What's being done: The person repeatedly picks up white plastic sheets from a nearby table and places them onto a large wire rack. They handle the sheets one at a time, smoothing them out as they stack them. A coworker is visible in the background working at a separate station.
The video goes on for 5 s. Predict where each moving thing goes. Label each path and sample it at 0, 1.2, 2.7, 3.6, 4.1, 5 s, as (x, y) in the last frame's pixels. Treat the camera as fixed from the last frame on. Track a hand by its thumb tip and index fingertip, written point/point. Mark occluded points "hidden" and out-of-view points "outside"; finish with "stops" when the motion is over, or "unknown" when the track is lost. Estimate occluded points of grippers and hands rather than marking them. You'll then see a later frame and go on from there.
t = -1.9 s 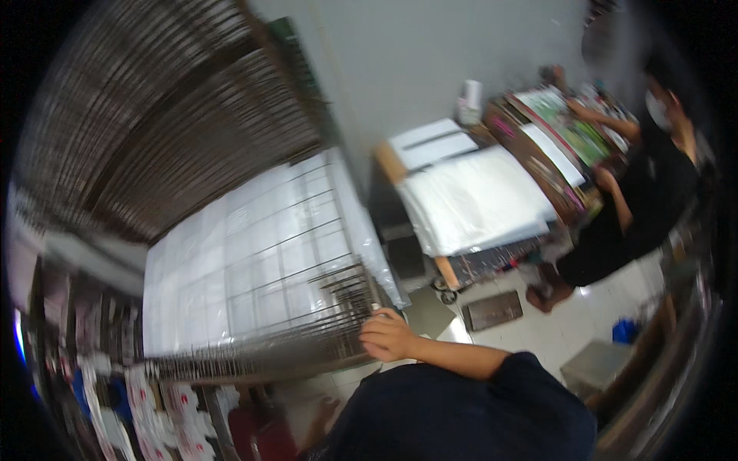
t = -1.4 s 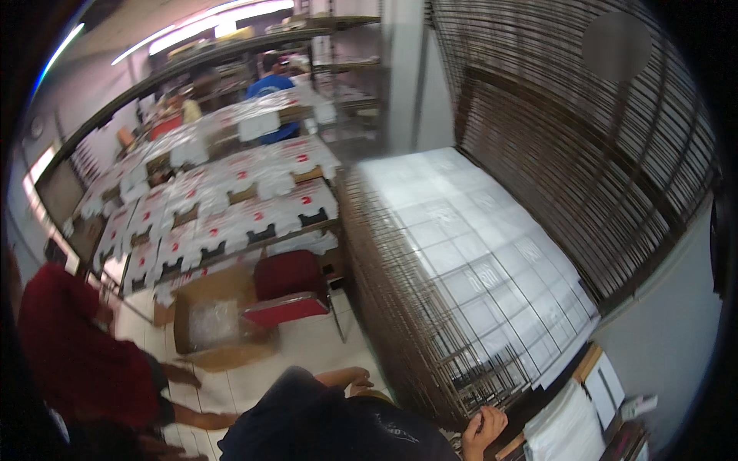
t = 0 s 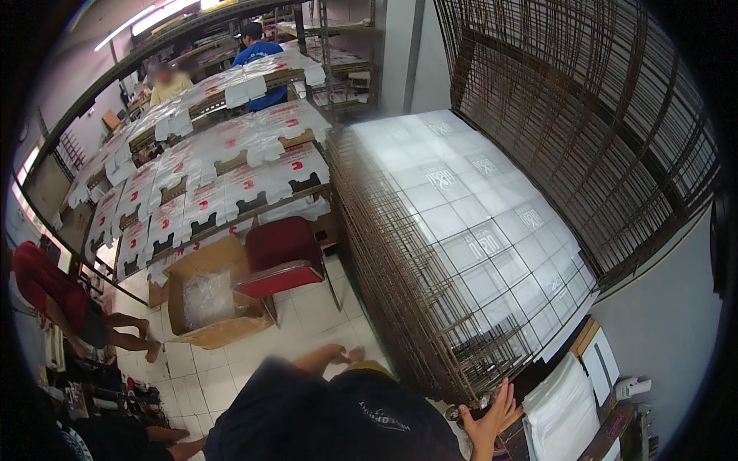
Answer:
left hand: (354, 364)/(346, 352) (348, 331)/(347, 316) (331, 316)/(328, 309) (368, 351)/(363, 344) (365, 338)/(360, 332) (334, 300)/(333, 294)
right hand: (464, 406)/(502, 383) (468, 398)/(494, 389) (511, 396)/(525, 401) (494, 401)/(502, 393) (497, 391)/(506, 385) (498, 404)/(508, 399)

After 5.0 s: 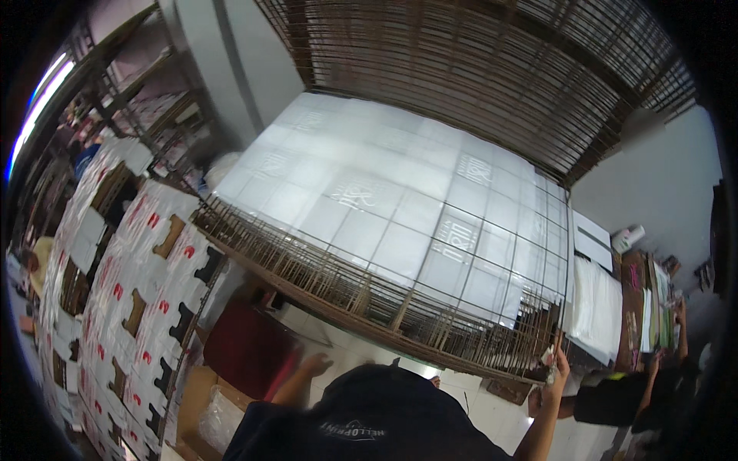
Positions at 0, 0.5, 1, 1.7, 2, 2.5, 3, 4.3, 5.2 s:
left hand: (332, 363)/(324, 356) (334, 365)/(331, 357) (328, 337)/(324, 333) (376, 299)/(350, 281) (390, 290)/(370, 270) (392, 292)/(376, 283) stops
right hand: (551, 358)/(554, 347) (545, 357)/(550, 346) (532, 356)/(540, 342) (529, 354)/(540, 335) (528, 354)/(536, 337) (536, 354)/(549, 334) (537, 379)/(542, 359) (524, 383)/(533, 370) (524, 382)/(531, 369)

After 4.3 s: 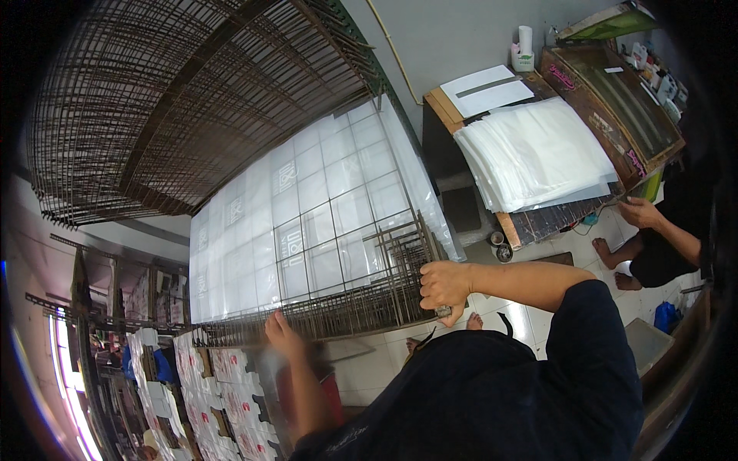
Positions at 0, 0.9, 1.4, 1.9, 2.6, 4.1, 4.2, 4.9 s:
left hand: (277, 316)/(278, 312) (278, 315)/(279, 313) (279, 316)/(279, 314) (279, 314)/(280, 312) (284, 314)/(278, 310) (362, 333)/(332, 335) unknown
right hand: (445, 317)/(442, 300) (443, 316)/(440, 300) (442, 317)/(441, 300) (441, 319)/(437, 299) (441, 315)/(434, 282) (537, 336)/(556, 307) (536, 336)/(554, 308) (515, 335)/(526, 301)

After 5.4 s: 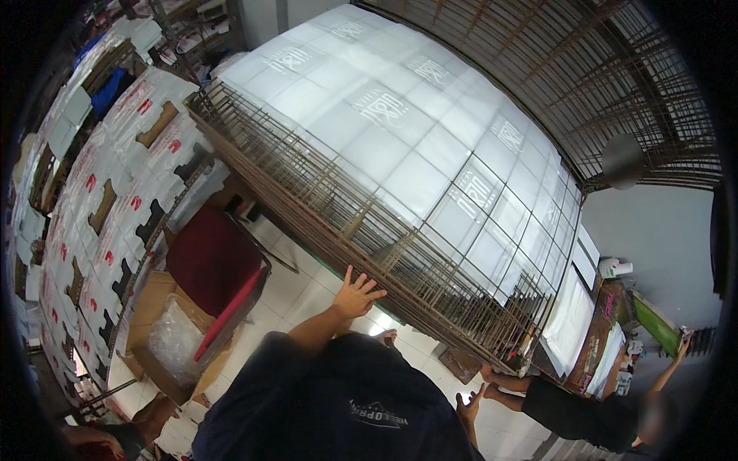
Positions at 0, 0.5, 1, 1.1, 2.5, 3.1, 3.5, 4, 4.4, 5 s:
left hand: (371, 304)/(384, 292) (342, 312)/(356, 287) (298, 290)/(299, 282) (306, 288)/(306, 281) (463, 274)/(458, 244) (456, 271)/(449, 243) stops
right hand: (457, 397)/(485, 384) (448, 400)/(476, 390) (431, 396)/(448, 390) (431, 397)/(447, 392) (494, 356)/(513, 347) (488, 356)/(505, 343) stops

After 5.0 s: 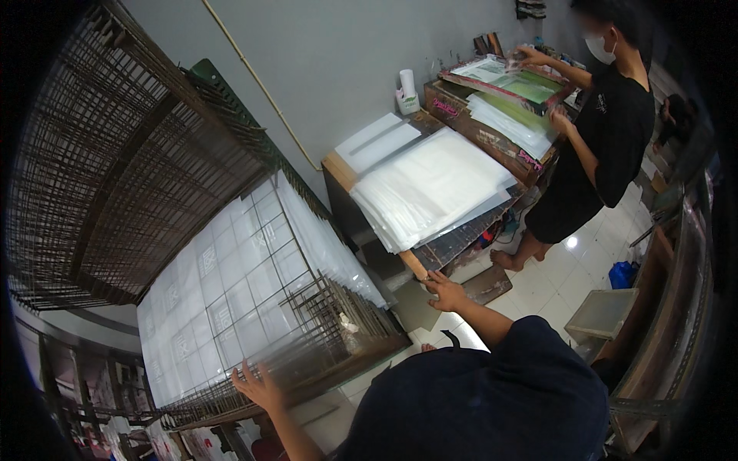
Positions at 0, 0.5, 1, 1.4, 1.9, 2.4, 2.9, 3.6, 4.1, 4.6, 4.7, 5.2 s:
white plastic sheet with printed logo: hidden hidden hidden hidden (451, 175) (441, 178) (435, 183) (421, 181) (390, 97) (132, 310) (127, 320) (188, 296)
right hand: (431, 304)/(426, 281) (431, 304)/(425, 281) (431, 276)/(433, 261) (474, 218)/(468, 217) (489, 217)/(462, 208) (437, 212)/(437, 213) (418, 205)/(422, 194) (428, 147)/(430, 144) (334, 14)/(343, 12) (86, 304)/(81, 300) (76, 311)/(70, 305) (206, 226)/(191, 207)

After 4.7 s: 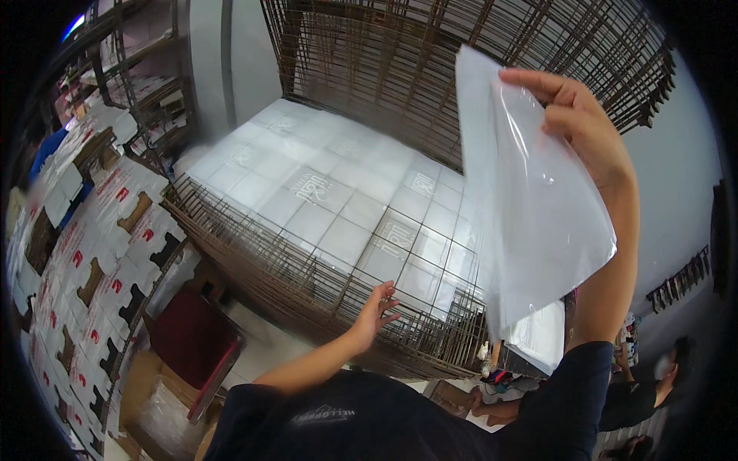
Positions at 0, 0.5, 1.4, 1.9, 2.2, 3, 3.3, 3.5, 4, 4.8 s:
white plastic sheet with printed logo: (530, 202) (434, 200) (396, 239) (390, 241) (397, 251) stops
white plastic sheet with printed logo: hidden hidden hidden hidden hidden (534, 325) (535, 321) (543, 321) (567, 349) (562, 216)
left hand: (376, 287)/(390, 284) (343, 231)/(342, 226) (317, 239)/(313, 236) (314, 240)/(309, 234) (312, 239)/(301, 223) (383, 310)/(386, 296) (466, 341)/(468, 328) (520, 344)/(519, 326) (538, 308)/(532, 307) (532, 171)/(530, 158)
right hand: (550, 127)/(509, 82) (528, 213)/(528, 186) (462, 267)/(464, 258) (459, 269)/(462, 260) (474, 269)/(478, 263) (529, 355)/(517, 357) (523, 343)/(521, 344) (539, 334)/(538, 335) (586, 367)/(591, 351) (604, 247)/(599, 221)

